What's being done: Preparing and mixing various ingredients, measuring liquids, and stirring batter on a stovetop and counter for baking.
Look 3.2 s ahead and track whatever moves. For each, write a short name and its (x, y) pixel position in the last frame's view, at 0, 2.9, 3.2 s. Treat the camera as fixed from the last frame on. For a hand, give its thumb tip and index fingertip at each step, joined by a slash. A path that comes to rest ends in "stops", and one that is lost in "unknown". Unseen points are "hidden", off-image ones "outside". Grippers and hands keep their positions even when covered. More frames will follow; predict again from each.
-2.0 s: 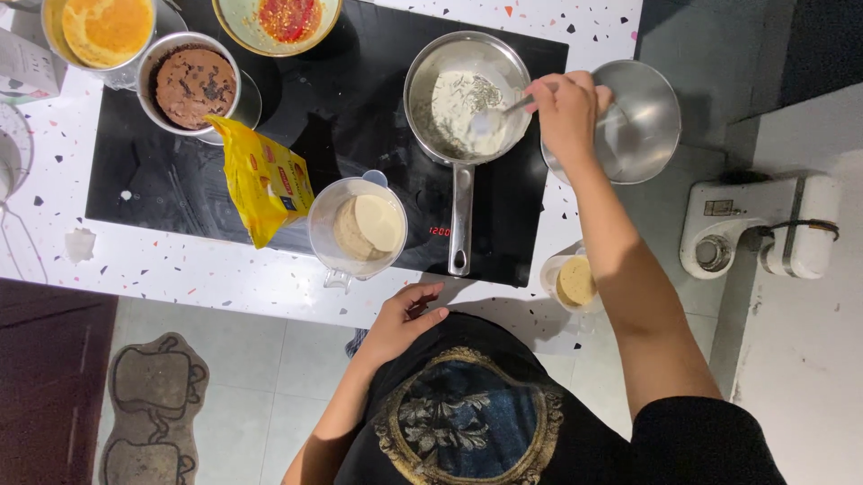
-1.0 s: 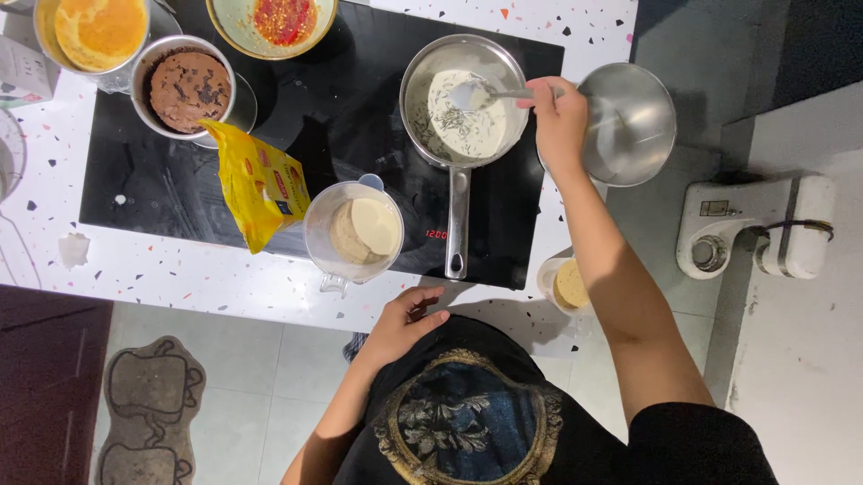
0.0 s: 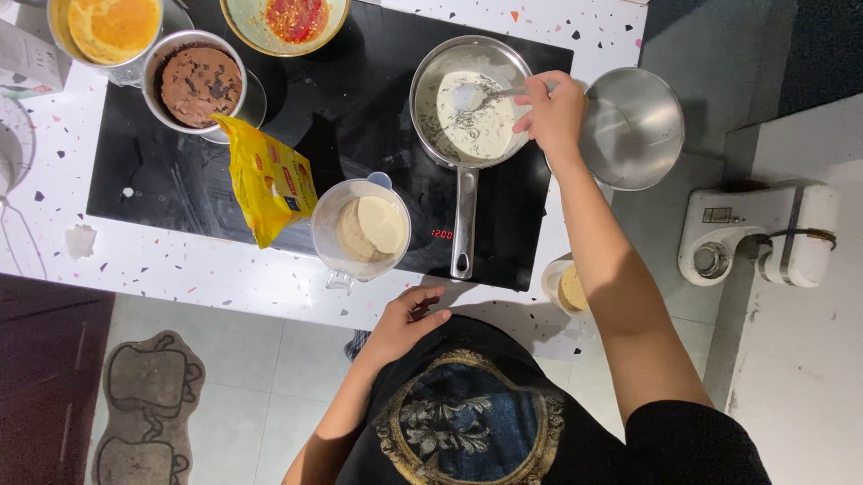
metal spoon: (495, 94) (579, 90) (544, 115)
clear measuring jug with cream mixture: (361, 229) (361, 229) (378, 278)
left hand: (446, 313)/(445, 289) (433, 296)/(379, 268) (433, 271)/(408, 264)
right hand: (531, 81)/(526, 87) (654, 61)/(632, 78) (579, 121)/(568, 119)

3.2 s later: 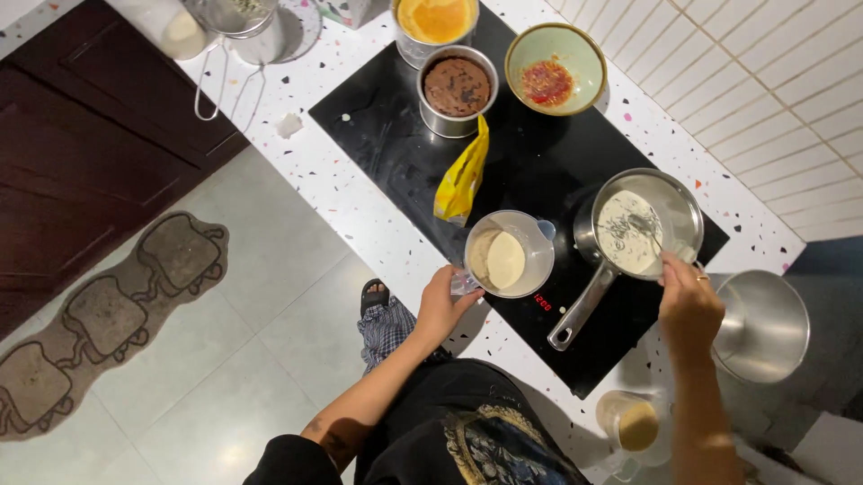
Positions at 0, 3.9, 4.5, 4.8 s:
metal spoon: (653, 240) hidden hidden outside
clear measuring jug with cream mixture: (507, 255) outside stops
left hand: (484, 293)/(467, 274) outside outside outside

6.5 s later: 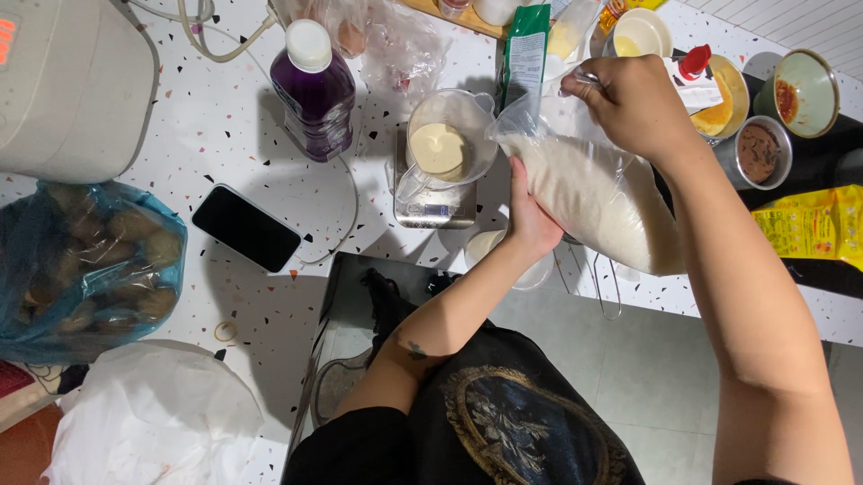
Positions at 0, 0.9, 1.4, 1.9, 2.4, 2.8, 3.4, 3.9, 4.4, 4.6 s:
metal spoon: (588, 79) (564, 85) (561, 79) (559, 81) (556, 78) (555, 73) (555, 71) (582, 67) (722, 74) (556, 35)
clear plastic bag of sugar: (591, 189) (585, 181) (581, 179) (580, 180) (579, 178) (579, 175) (577, 173) (577, 167) (574, 135) (423, 123)
left hand: (510, 159)/(558, 149) (509, 163)/(553, 149) (507, 159)/(552, 147) (507, 160)/(552, 148) (505, 158)/(550, 143) (506, 156)/(551, 141) (502, 153)/(549, 137) (502, 150)/(541, 130) (516, 149)/(500, 98) (354, 150)/(342, 100)
right hand: (566, 86)/(573, 89) (542, 89)/(554, 93) (540, 84)/(552, 93) (539, 86)/(551, 93) (538, 84)/(550, 93) (537, 82)/(551, 91) (535, 79)/(546, 86) (560, 71)/(566, 80) (682, 38)/(662, 56) (499, 1)/(492, 32)

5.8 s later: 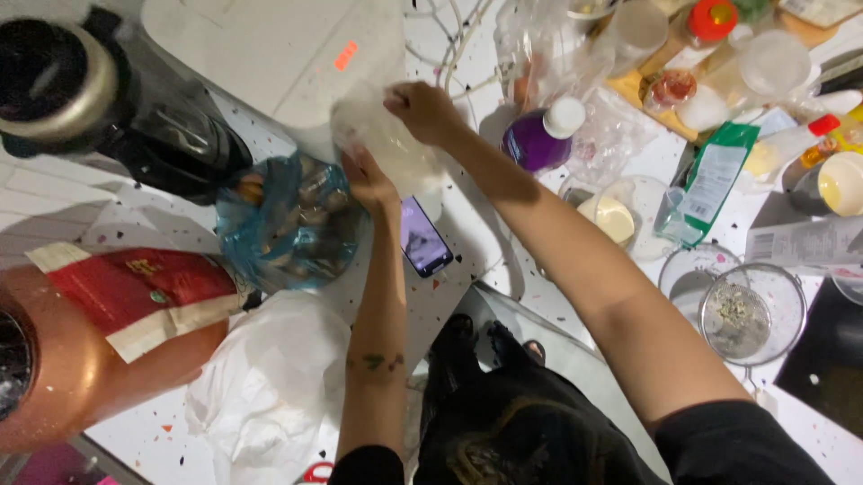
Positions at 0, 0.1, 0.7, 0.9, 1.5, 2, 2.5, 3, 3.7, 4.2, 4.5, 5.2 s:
metal spoon: hidden hidden (708, 311) (790, 358) (827, 428) (816, 416) (815, 413) (773, 337) hidden hidden hidden outside
clear plastic bag of sugar: (391, 145) (386, 126) (431, 126) stops
smartphone: (423, 238) (423, 238) (440, 218) (438, 211) (445, 235) (487, 194) (516, 190) (519, 186) (469, 222) (444, 242) (436, 244) (429, 237)
purple bottle with white cap: (541, 137) (541, 137) (541, 137) (541, 137) (541, 137) (541, 137) (541, 137) (541, 137) (545, 168) (589, 151) (595, 149) (565, 132)
left hand: (360, 147)/(355, 136) (354, 142)/(352, 127) (452, 212)/(404, 198) (475, 232)/(413, 211) (435, 244)/(427, 235) (473, 213)/(475, 187) (493, 204)/(500, 178) (502, 209)/(500, 172) (470, 258)/(458, 208) (445, 241)/(432, 232) (444, 244)/(410, 233) (586, 243)/(568, 227)
right hand: (390, 98)/(393, 107) (395, 85)/(391, 78) (754, 228)/(706, 219) outside/(822, 292) outside outside outside (758, 257)/(748, 240) (570, 162)/(596, 119) (610, 140)/(647, 124) (625, 153)/(667, 109) outside

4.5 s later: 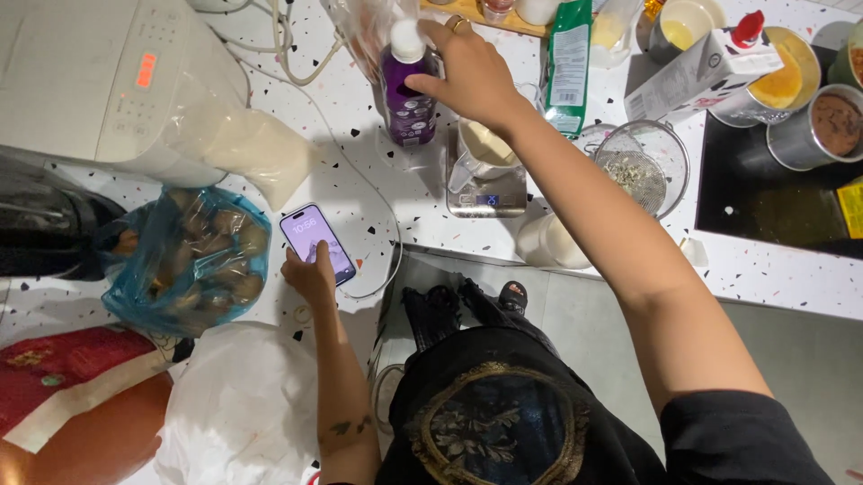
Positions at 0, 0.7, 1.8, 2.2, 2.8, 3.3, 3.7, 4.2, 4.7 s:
metal spoon: hidden (738, 377) outside outside outside outside outside outside outside
clear measuring jug with cream mixture: (489, 143) (497, 136) outside outside outside outside outside outside outside
smartphone: (318, 247) (297, 247) hidden hidden hidden hidden hidden hidden hidden
purple bottle with white cap: (409, 86) (374, 83) hidden hidden hidden hidden hidden hidden hidden
yellow Lipton tea bag pouch: (851, 207) (851, 207) (851, 207) (851, 207) (851, 207) (851, 207) (851, 207) outside outside
left hand: (323, 244)/(290, 249) (456, 177)/(433, 170) outside outside outside outside outside (848, 289)/(844, 288) outside
right hand: (409, 84)/(423, 23) (849, 408)/(746, 387) outside outside outside outside outside outside outside

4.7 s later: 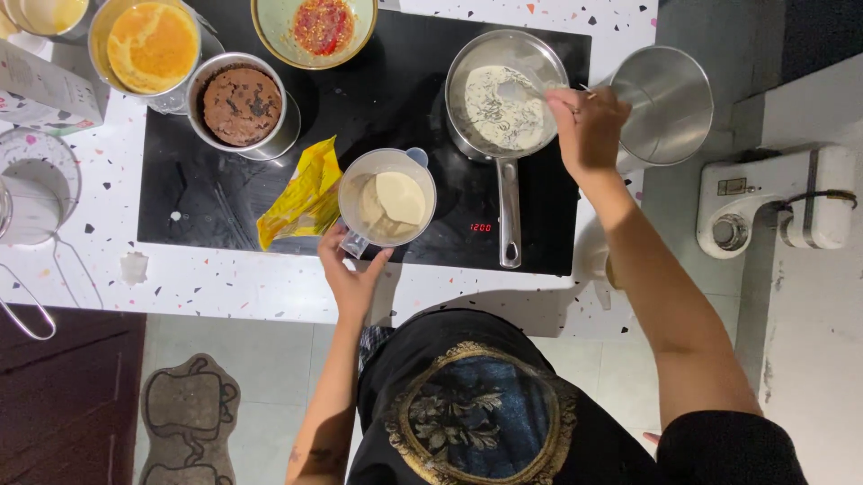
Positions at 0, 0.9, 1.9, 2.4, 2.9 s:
metal spoon: (529, 92) (500, 102) (517, 86) (498, 103) (506, 128)
left hand: (384, 250)/(347, 237) (491, 291)/(503, 298) (487, 278)/(505, 270) (493, 303)/(485, 295) (506, 229)/(517, 232)
right hand: (555, 100)/(545, 99) (517, 93)/(510, 97) (537, 80)/(529, 87) (514, 94)/(507, 100) (532, 98)/(525, 106)

